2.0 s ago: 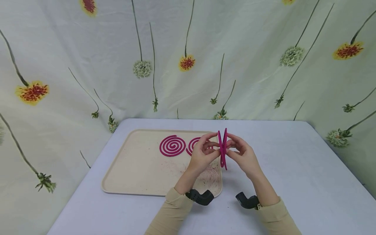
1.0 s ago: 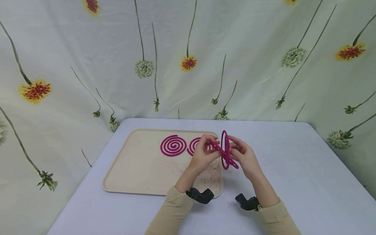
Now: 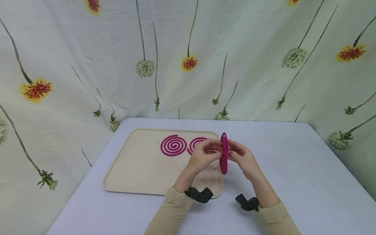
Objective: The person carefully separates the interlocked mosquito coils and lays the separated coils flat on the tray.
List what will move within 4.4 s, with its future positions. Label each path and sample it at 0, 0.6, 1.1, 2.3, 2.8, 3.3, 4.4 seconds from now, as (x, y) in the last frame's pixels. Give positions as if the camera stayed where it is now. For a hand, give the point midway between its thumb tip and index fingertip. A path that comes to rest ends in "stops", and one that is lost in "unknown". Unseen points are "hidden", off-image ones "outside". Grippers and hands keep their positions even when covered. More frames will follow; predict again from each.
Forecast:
magenta spiral mosquito coil: (223, 154) (225, 150) (222, 146) (223, 153) (224, 154) (225, 151) (209, 146)
magenta spiral mosquito coil: (225, 153) (228, 149) (229, 144) (230, 150) (231, 150) (236, 147) (234, 152)
left hand: (215, 147) (215, 144) (212, 142) (213, 141) (211, 148) (212, 144) (199, 142)
right hand: (219, 145) (221, 142) (225, 139) (224, 141) (225, 141) (225, 139) (230, 156)

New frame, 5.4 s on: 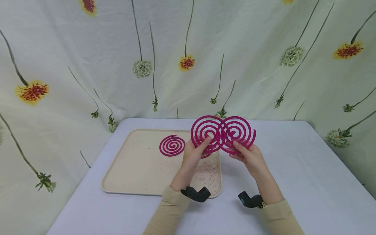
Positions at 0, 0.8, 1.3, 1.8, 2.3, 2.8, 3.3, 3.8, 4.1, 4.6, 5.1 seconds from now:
magenta spiral mosquito coil: (209, 134) (206, 143) (204, 133) (208, 142) (206, 145) (207, 139) (209, 141) (209, 146) (208, 149) (213, 143) (214, 143)
magenta spiral mosquito coil: (236, 135) (231, 154) (229, 141) (236, 144) (235, 148) (236, 136) (240, 138) (240, 144) (239, 150) (236, 145) (236, 139)
left hand: (200, 136) (193, 135) (189, 129) (191, 134) (196, 137) (196, 135) (199, 135) (196, 136) (194, 136) (197, 137) (200, 138)
right hand: (227, 140) (230, 147) (231, 138) (236, 139) (234, 147) (233, 140) (230, 143) (233, 140) (236, 142) (234, 139) (234, 138)

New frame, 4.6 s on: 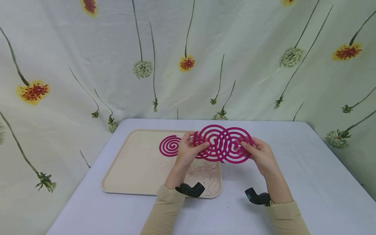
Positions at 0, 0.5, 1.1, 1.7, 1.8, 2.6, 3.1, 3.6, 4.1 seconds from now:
magenta spiral mosquito coil: (213, 143) (214, 143) (210, 153) (207, 140) (206, 139) (185, 154) (174, 167) (171, 169) hidden
magenta spiral mosquito coil: (236, 145) (236, 140) (235, 149) (239, 133) (238, 133) (222, 147) (209, 169) (205, 169) hidden
left hand: (197, 137) (200, 139) (197, 143) (191, 137) (189, 136) (168, 148) (159, 157) (155, 158) unknown
right hand: (234, 139) (234, 138) (234, 145) (234, 137) (235, 137) (228, 143) (211, 157) (208, 162) unknown

